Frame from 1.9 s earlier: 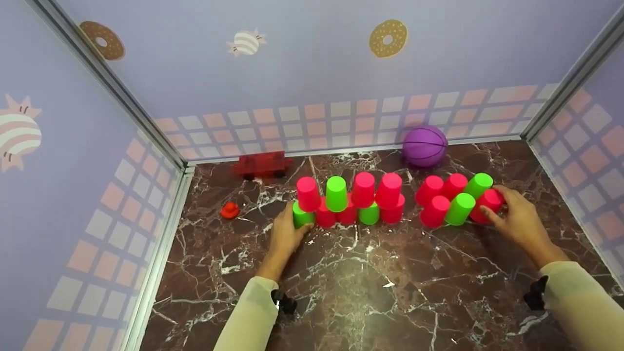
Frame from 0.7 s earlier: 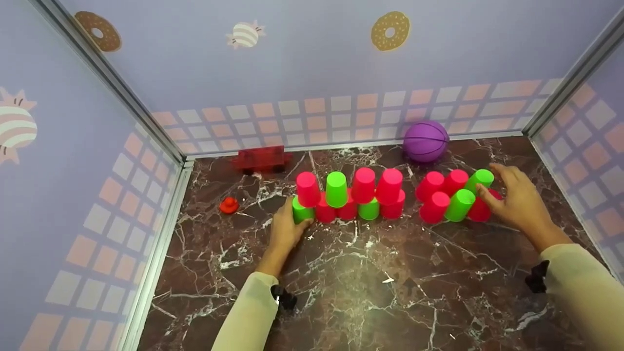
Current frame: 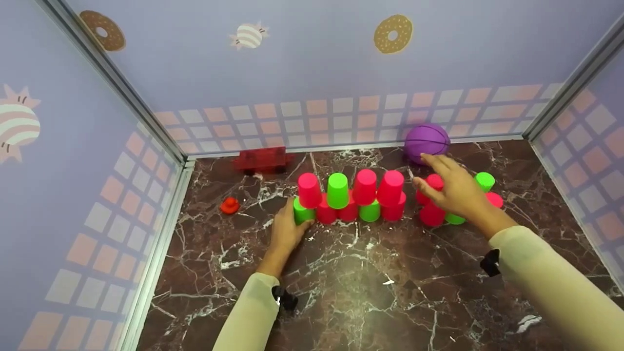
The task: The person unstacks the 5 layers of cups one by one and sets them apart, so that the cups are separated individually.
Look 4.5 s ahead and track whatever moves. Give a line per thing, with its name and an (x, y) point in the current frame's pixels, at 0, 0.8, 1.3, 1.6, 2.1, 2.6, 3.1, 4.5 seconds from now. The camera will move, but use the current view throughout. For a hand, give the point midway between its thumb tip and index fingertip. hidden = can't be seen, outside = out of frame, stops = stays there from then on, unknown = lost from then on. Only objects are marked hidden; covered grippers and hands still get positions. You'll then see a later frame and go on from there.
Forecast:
pink plastic cup: (391, 187) (390, 187) (408, 187) (422, 193) (435, 206) (441, 222) (442, 231) (439, 234)
right hand: (415, 164) (386, 177) (406, 176) (421, 182) (434, 196) (440, 211) (441, 220) (429, 199)

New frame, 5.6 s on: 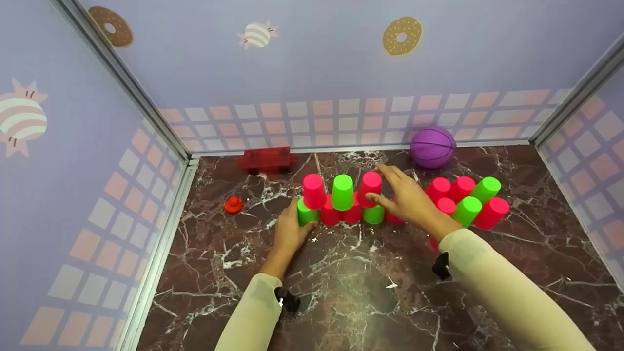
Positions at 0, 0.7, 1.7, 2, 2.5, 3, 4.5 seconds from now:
pink plastic cup: (370, 188) (380, 183) (440, 189) (459, 199) (482, 215) (483, 227) (478, 233)
right hand: (368, 176) (375, 173) (437, 177) (456, 187) (478, 202) (477, 218) (467, 207)

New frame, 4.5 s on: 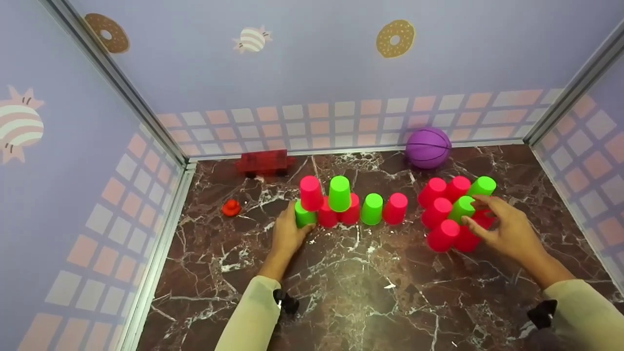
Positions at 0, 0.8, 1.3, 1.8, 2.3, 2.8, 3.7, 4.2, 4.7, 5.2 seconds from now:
green plastic cup: (339, 193) (339, 193) (339, 193) (340, 193) (345, 189) (373, 188) (444, 197) (490, 211) (508, 219) (498, 233)
right hand: (463, 206) (386, 182) (351, 180) (334, 178) (338, 177) (368, 176) (442, 185) (486, 197) (503, 206) (492, 222)

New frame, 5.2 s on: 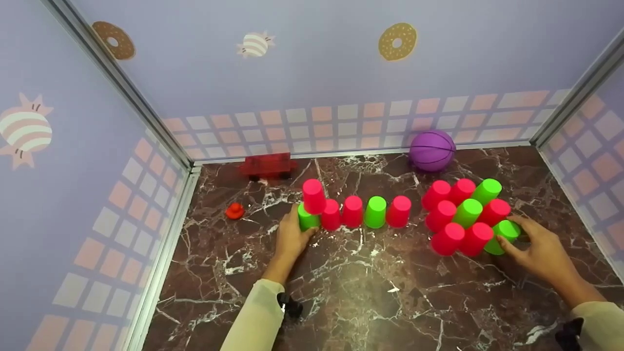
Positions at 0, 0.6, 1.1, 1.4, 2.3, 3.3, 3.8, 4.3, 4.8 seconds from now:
pink plastic cup: (313, 196) (313, 196) (313, 196) (313, 196) (313, 196) (314, 196) (314, 196) (325, 194) (364, 195)
right hand: (498, 226) (498, 221) (470, 194) (430, 181) (331, 184) (308, 184) (307, 185) (318, 183) (359, 183)

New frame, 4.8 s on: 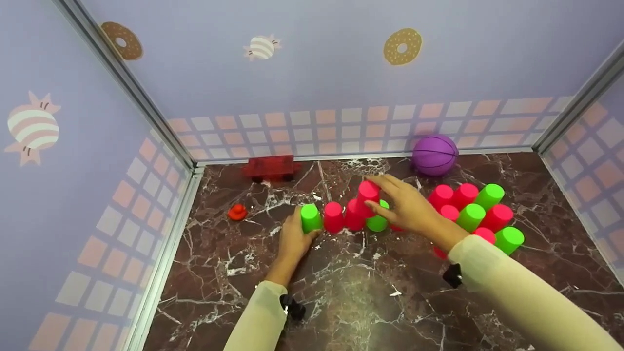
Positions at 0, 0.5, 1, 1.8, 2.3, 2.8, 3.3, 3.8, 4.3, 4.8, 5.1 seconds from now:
pink plastic cup: (368, 198) (411, 209) (438, 231) (459, 266) (461, 269) (461, 269) (453, 272) stops
pink plastic cup: (397, 228) (397, 228) (397, 228) (397, 228) (397, 228) (397, 228) (397, 228) (397, 228) (398, 215) (401, 213) (409, 205)
right hand: (363, 187) (408, 197) (437, 218) (459, 254) (461, 260) (462, 252) (444, 231) (411, 205) (394, 202) (398, 200) (408, 191)

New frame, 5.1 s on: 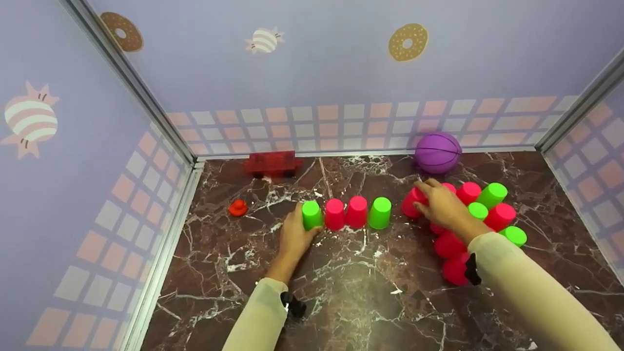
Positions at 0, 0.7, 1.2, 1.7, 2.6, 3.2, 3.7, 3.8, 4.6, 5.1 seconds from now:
green plastic cup: (379, 213) (379, 213) (379, 213) (379, 213) (378, 213) (401, 220) (414, 223) (414, 223) (415, 223) hidden
right hand: (410, 189) (409, 186) (387, 194) (382, 197) (374, 202) (396, 207) (411, 211) (411, 211) (406, 205) (370, 198)

